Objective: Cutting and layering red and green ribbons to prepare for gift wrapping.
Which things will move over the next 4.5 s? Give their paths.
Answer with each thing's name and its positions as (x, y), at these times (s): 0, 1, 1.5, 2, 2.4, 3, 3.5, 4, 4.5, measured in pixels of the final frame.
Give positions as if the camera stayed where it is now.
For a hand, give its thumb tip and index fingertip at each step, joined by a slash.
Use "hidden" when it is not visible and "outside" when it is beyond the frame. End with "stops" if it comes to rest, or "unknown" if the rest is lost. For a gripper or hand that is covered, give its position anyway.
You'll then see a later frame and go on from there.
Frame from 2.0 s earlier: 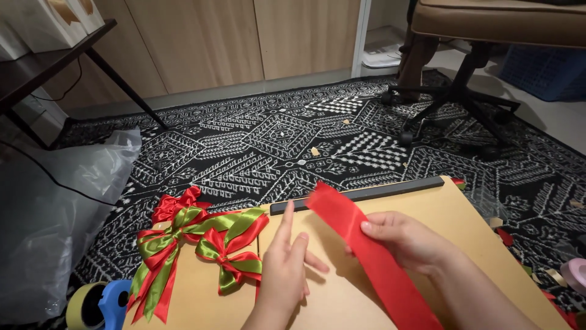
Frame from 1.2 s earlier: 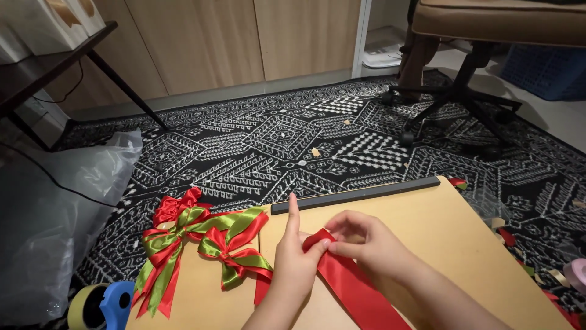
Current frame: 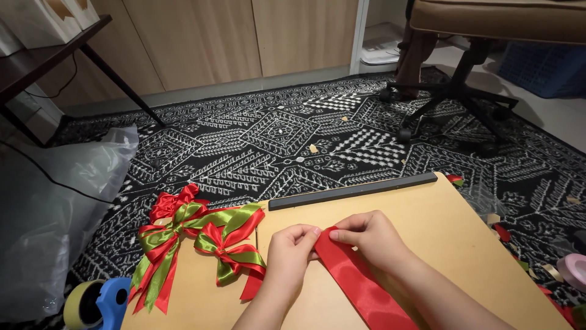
left hand: (318, 229)/(326, 235) (292, 213)/(307, 198) (292, 213)/(321, 205) (299, 215)/(326, 214) (297, 215)/(334, 218) (298, 213)/(324, 212) (298, 214)/(324, 214) (298, 215)/(338, 223) (303, 217)/(338, 227)
right hand: (329, 235)/(327, 236) (335, 228)/(333, 230) (332, 237)/(327, 233) (331, 229)/(333, 227) (334, 229)/(335, 228) (328, 239)/(326, 231) (335, 242)/(324, 230) (335, 238)/(335, 228) (332, 237)/(340, 229)

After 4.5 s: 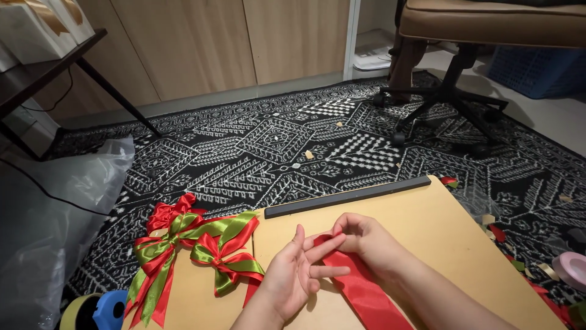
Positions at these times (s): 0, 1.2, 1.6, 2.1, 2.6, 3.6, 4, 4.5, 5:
layered red and green satin ribbon strip: (359, 286) (360, 290) (361, 291) (355, 285) (368, 288) (389, 305) (400, 309) (395, 295) (397, 291)
left hand: (301, 225)/(336, 234) (318, 234)/(341, 235) (326, 245)/(340, 236) (321, 242)/(334, 227) (324, 253)/(339, 236) (334, 261)/(347, 240) (344, 280)/(347, 298) (357, 276)/(358, 282) (351, 274)/(335, 219)
right hand: (331, 244)/(338, 236) (332, 245)/(328, 249) (335, 252)/(327, 249) (330, 260)/(330, 270) (349, 268)/(349, 274) (360, 273)/(355, 254) (360, 253)/(370, 257) (357, 252)/(358, 257) (357, 250)/(356, 248)

